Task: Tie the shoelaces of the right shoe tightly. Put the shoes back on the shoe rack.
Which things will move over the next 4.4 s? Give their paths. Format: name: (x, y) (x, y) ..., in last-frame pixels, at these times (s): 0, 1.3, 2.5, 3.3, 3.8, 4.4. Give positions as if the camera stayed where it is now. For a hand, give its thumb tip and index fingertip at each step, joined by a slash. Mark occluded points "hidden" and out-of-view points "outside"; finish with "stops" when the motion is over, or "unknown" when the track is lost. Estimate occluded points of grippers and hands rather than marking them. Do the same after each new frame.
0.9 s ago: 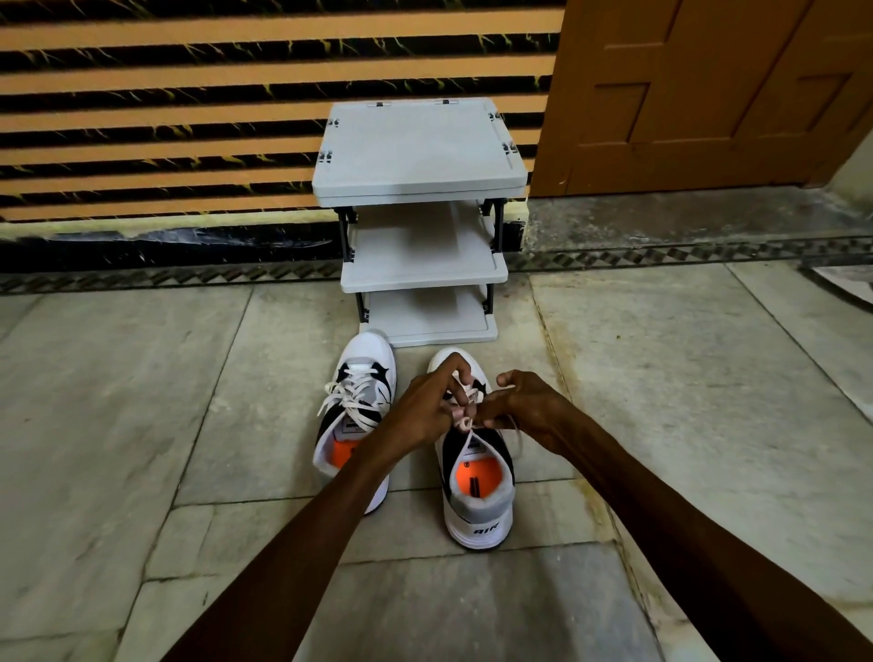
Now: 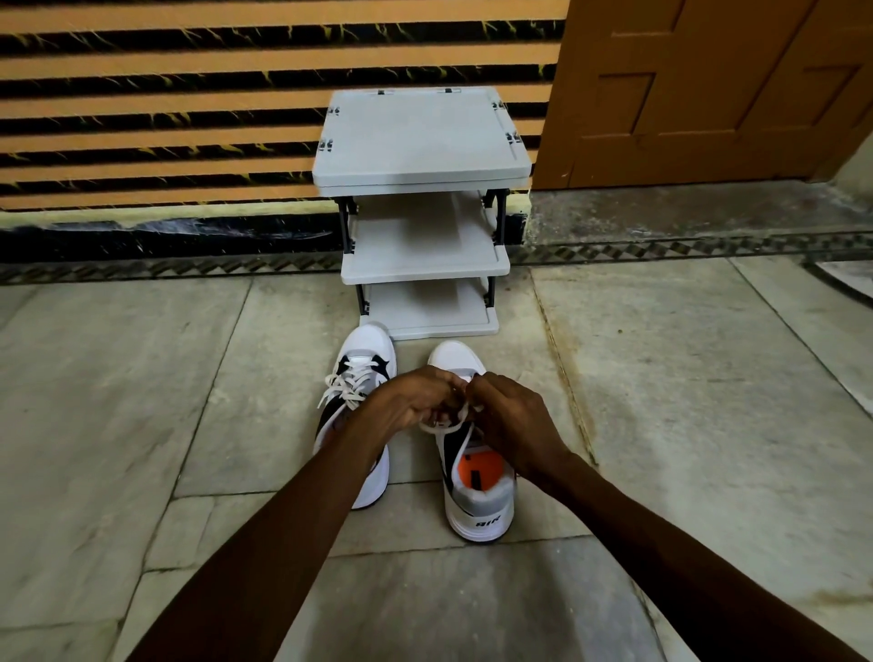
white and black sneaker: (355, 403) (355, 403) (355, 403) (362, 419) (366, 419) (342, 416)
white and black sneaker: (472, 448) (472, 448) (472, 448) (435, 419) stops
white shoelace: (460, 414) (469, 407) (471, 409) (434, 384) stops
left hand: (453, 407)/(471, 404) (444, 382)/(424, 383) (439, 388)/(421, 387) (397, 413)/(358, 376) (402, 484)/(390, 444) (367, 449)/(373, 396)
right hand: (479, 417)/(469, 393) (493, 383)/(498, 412) (502, 402)/(507, 430) (448, 408)/(446, 383) (427, 494)/(435, 436) (437, 459)/(422, 394)

